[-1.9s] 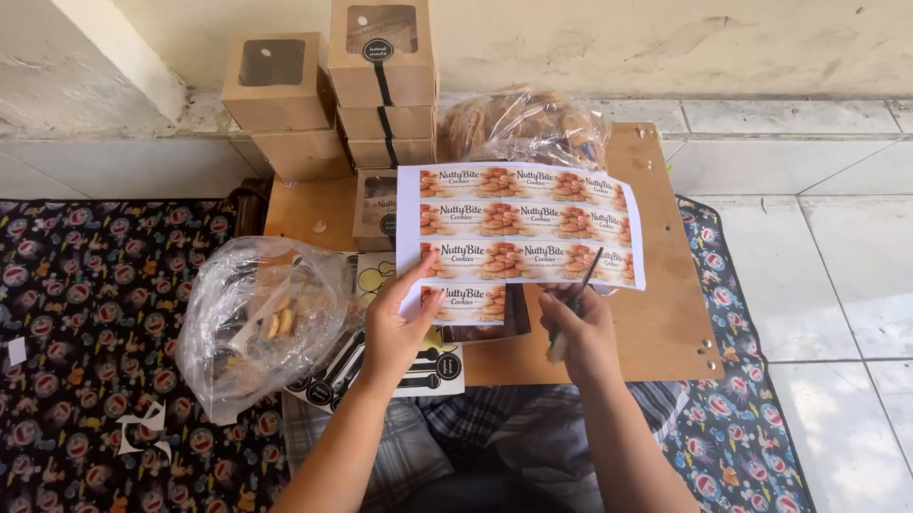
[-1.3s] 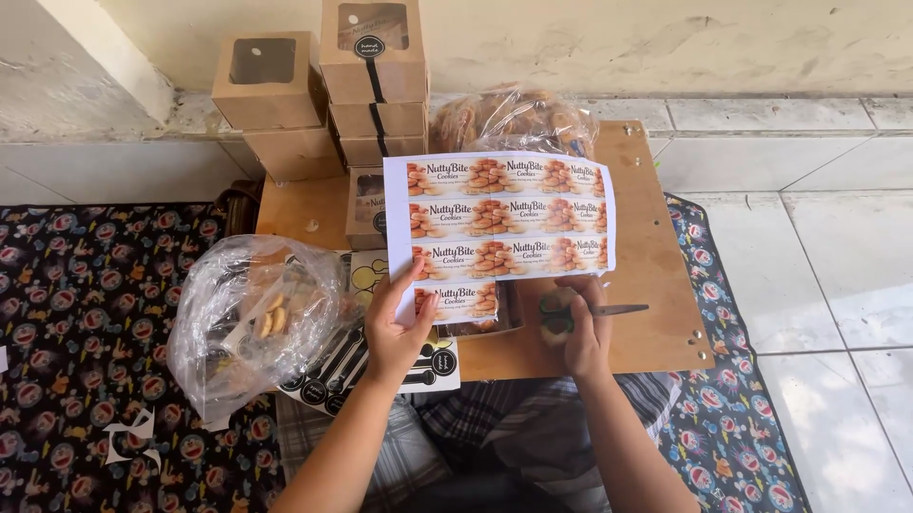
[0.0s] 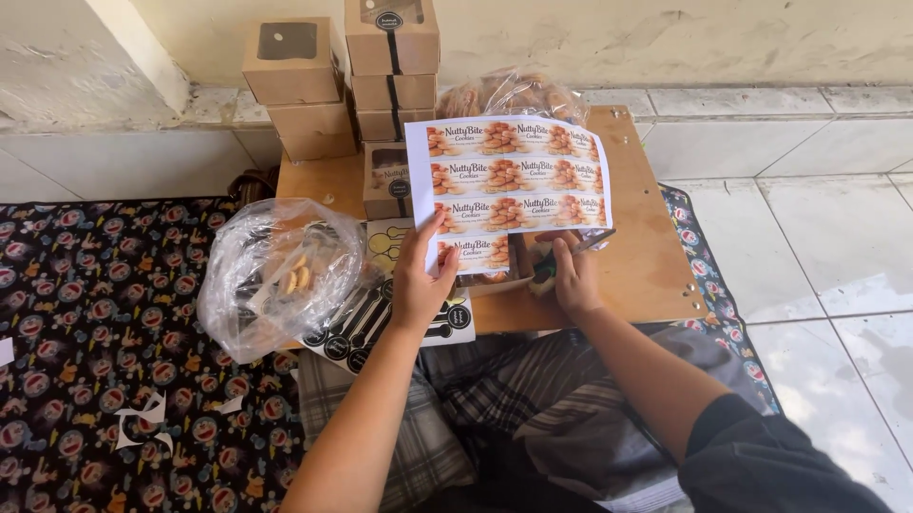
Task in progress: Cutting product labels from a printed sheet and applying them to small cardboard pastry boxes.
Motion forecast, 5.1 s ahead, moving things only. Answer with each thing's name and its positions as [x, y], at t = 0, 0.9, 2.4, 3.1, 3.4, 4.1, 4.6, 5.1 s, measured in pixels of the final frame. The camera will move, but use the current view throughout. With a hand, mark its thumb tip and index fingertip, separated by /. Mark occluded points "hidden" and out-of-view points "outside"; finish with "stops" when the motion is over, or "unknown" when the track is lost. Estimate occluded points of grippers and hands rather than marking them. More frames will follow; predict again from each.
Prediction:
scissors with wrapped handle: [568, 256] [543, 217] [580, 237] [561, 233] stops
right hand: [561, 236]/[541, 236] [522, 236]/[522, 250] [611, 234]/[568, 230] [572, 241]/[553, 234] [569, 249]/[549, 235] [570, 250]/[549, 238] [568, 258]/[555, 237] [570, 251]/[554, 228]

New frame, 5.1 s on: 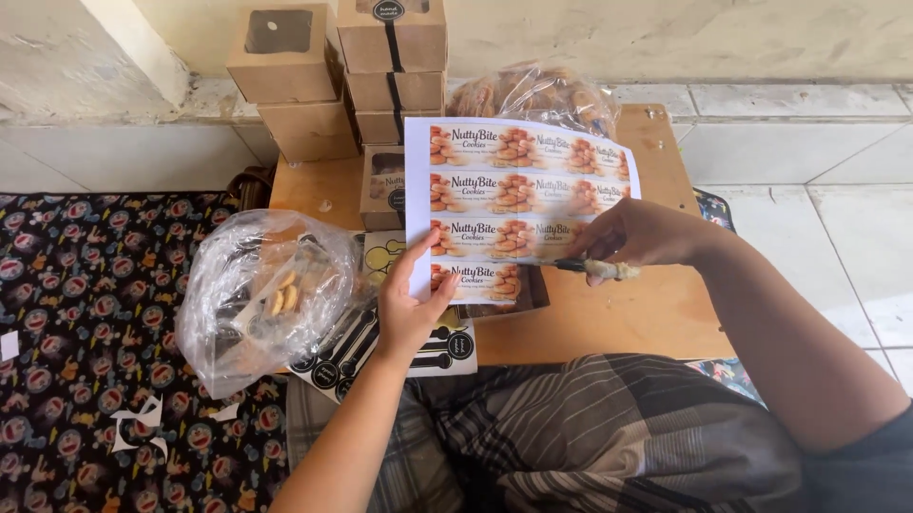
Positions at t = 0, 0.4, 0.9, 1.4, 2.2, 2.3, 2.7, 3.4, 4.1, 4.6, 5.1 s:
right hand: [589, 287]/[572, 255] [584, 269]/[564, 246] [585, 270]/[565, 247] [586, 275]/[566, 247] [590, 282]/[567, 261] stops

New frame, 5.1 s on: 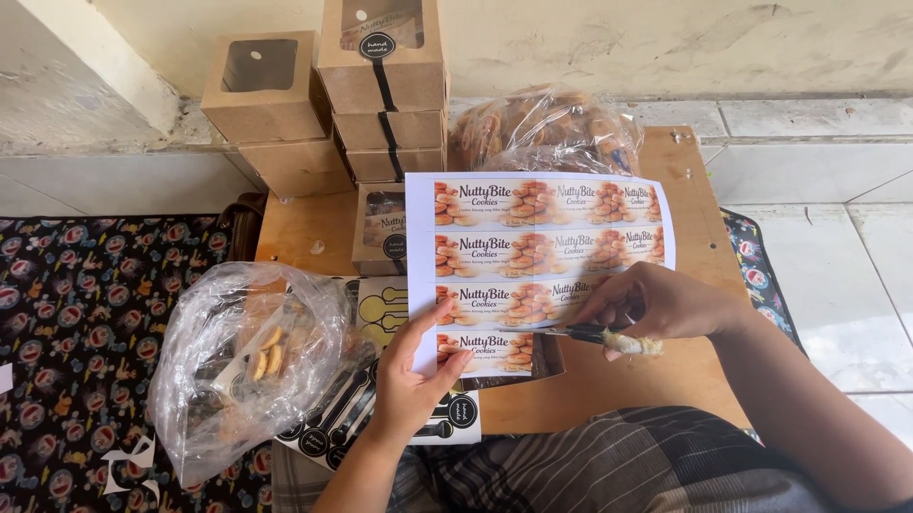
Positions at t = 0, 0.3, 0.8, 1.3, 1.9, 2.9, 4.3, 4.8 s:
printed cookie label sheet: [539, 271] [540, 270] [540, 271] [539, 272] [533, 263] [534, 203] [534, 220] [538, 220]
scissors with wrapped handle: [586, 333] [585, 332] [585, 331] [584, 332] [582, 319] [588, 272] [589, 290] [583, 286]
left hand: [467, 353]/[450, 304] [464, 353]/[449, 304] [465, 354]/[450, 305] [467, 355]/[448, 306] [461, 349]/[442, 300] [465, 292]/[455, 243] stops
right hand: [604, 356]/[578, 326] [600, 354]/[574, 325] [600, 352]/[574, 323] [600, 351]/[576, 322] [598, 339]/[575, 315] [627, 260]/[575, 264] [606, 310]/[579, 287] [592, 311]/[572, 282]

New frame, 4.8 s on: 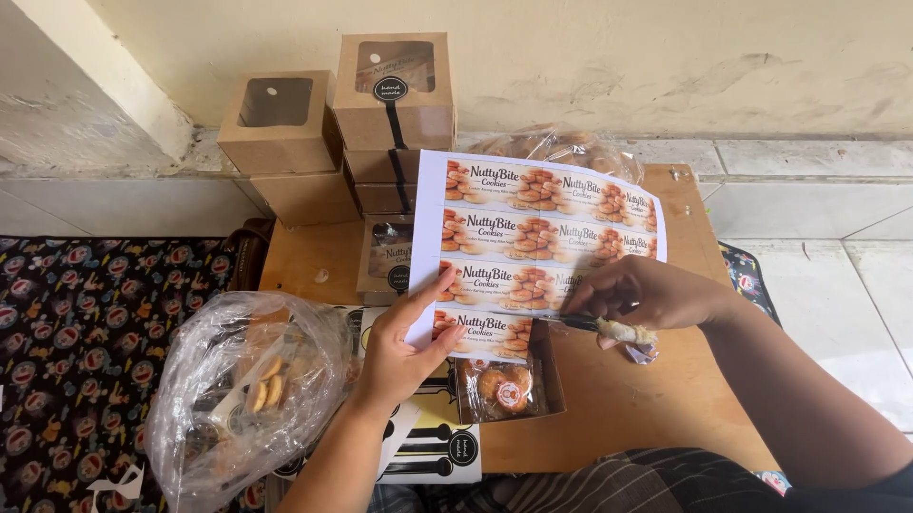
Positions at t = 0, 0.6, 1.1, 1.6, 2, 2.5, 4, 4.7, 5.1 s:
left hand: [465, 332]/[454, 273] [466, 334]/[455, 273] [467, 332]/[455, 274] [472, 336]/[460, 276] [472, 336]/[459, 277] [472, 337]/[461, 277] [473, 331]/[466, 284] stops

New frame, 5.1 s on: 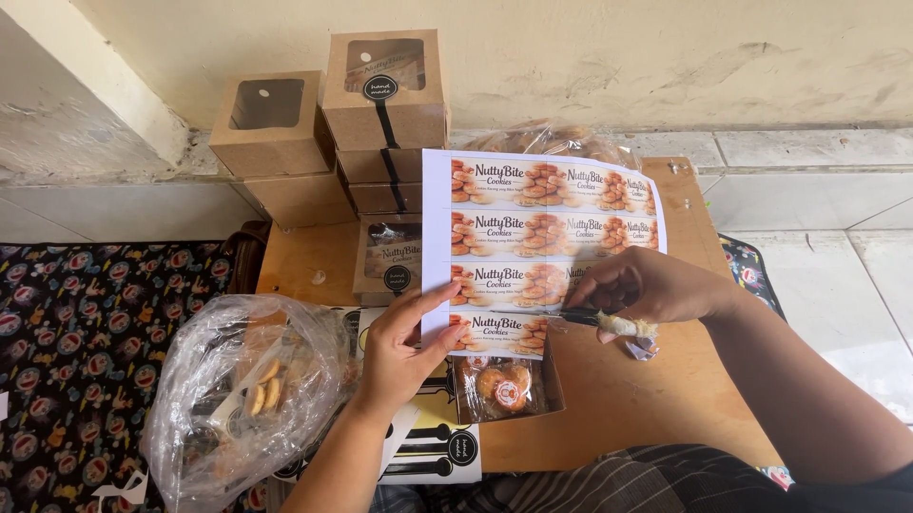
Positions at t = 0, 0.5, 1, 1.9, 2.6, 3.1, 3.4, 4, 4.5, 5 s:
printed cookie label sheet: [545, 254] [548, 254] [551, 255] [555, 254] [560, 256] stops
left hand: [469, 332]/[463, 286] [474, 332]/[467, 286] [477, 335]/[468, 286] [453, 322]/[450, 283] [458, 325]/[456, 285] stops

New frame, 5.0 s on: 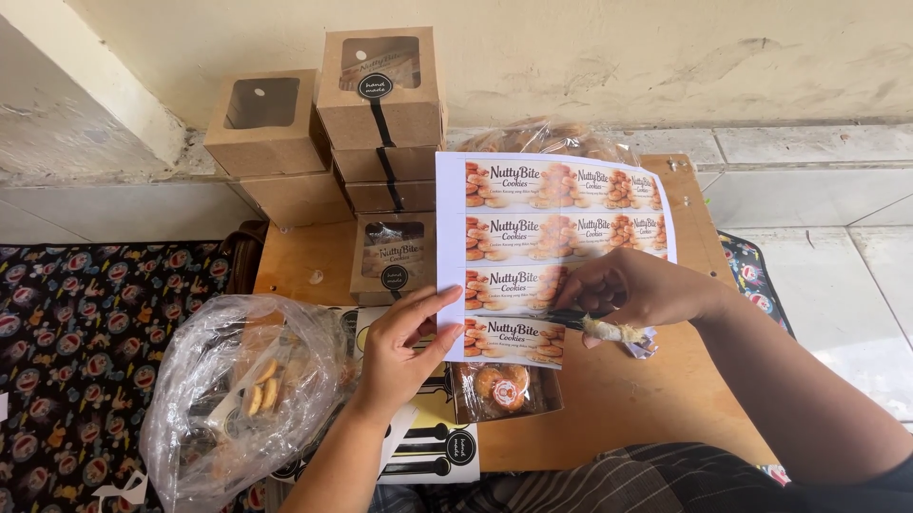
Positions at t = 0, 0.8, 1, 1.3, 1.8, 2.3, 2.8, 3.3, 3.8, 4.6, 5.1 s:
scissors with wrapped handle: [571, 319] [567, 320] [567, 320] [565, 322] [563, 321] [560, 325] [559, 325] [556, 327] [554, 326] stops

